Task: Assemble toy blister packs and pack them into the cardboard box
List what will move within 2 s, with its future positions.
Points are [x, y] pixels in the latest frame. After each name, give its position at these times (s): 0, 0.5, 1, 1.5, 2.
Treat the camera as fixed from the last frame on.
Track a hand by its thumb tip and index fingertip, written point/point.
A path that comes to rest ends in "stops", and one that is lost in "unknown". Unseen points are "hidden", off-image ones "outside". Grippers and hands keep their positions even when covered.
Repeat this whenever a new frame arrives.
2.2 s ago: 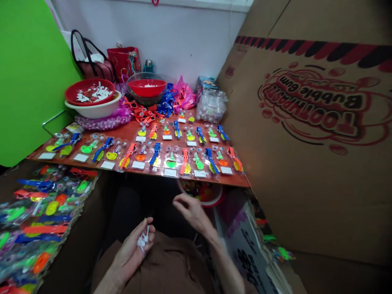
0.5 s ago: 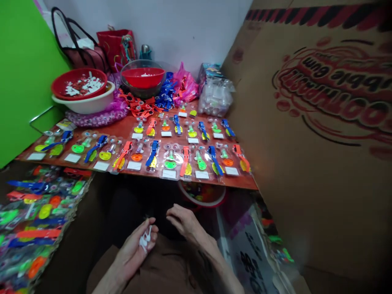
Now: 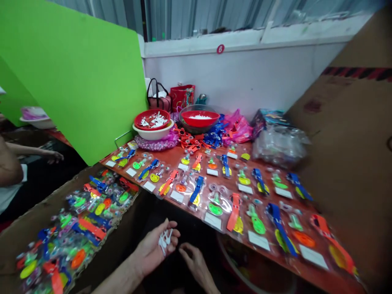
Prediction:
handful of small white plastic pieces: [165, 241] [174, 208] [194, 277] [184, 246] [171, 226]
left hand: [168, 220]/[175, 226] [179, 195]/[183, 195] [202, 253]/[209, 263] [190, 224]/[196, 232] [177, 207]/[182, 213]
right hand: [179, 250]/[179, 255] [205, 258]/[199, 251] outside [173, 280]/[171, 283] [186, 245]/[183, 243]

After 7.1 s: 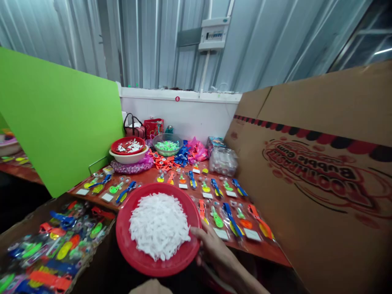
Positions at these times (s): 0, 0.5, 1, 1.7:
red bowl of white plastic pieces: [159, 228] [171, 169] [176, 148] [170, 145]
right hand: [189, 226]/[186, 222] [185, 173]/[187, 174] [185, 151]/[185, 152] [176, 144]/[177, 146]

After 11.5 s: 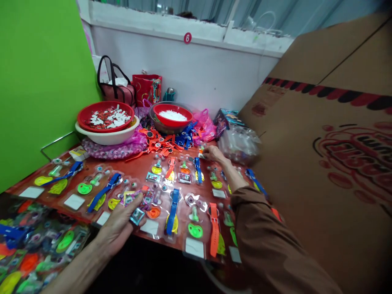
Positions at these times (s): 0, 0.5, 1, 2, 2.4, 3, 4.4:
handful of colorful candy packets: [135, 206] [183, 206] [184, 208] [200, 222] [223, 247] outside outside
small candy packet: hidden [194, 190] [218, 191] stops
small candy packet: hidden hidden hidden hidden [224, 233] [278, 255] [278, 258]
left hand: [149, 195]/[143, 199] [196, 197]/[191, 197] [196, 204]/[188, 201] [207, 213]/[202, 210] [246, 250]/[227, 232] outside/[239, 293] outside
right hand: [203, 154]/[204, 155] [199, 194]/[195, 190] [219, 186]/[218, 190] [254, 188]/[251, 188] [242, 241]/[233, 223] [291, 259]/[286, 253] [246, 261]/[241, 255]

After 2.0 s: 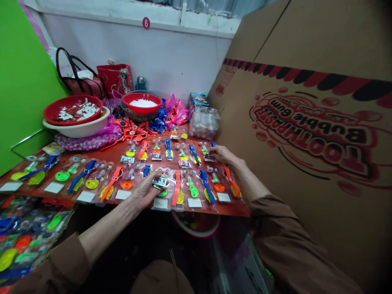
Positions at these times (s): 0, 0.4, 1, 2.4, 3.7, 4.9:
handful of colorful candy packets: [159, 181] [171, 191] [178, 231] [158, 239] stops
small candy packet: hidden [180, 187] [224, 197] stops
left hand: [164, 174]/[161, 173] [183, 188]/[176, 182] [186, 226]/[185, 219] [167, 236]/[166, 230] [165, 230]/[164, 226] [165, 232]/[164, 228]
right hand: [212, 155]/[210, 156] [185, 186]/[182, 177] [226, 194]/[225, 193] [196, 203]/[195, 201] [183, 217]/[182, 213] [191, 204]/[188, 204]

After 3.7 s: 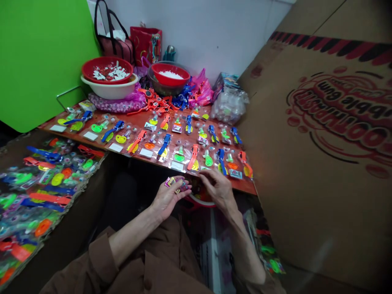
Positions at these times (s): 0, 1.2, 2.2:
handful of colorful candy packets: [176, 185] [177, 187] [160, 182]
left hand: [184, 180]/[183, 178] [182, 183]/[182, 181] [161, 172]/[167, 172]
right hand: [199, 175]/[198, 174] [206, 171]/[202, 170] [175, 162]/[173, 162]

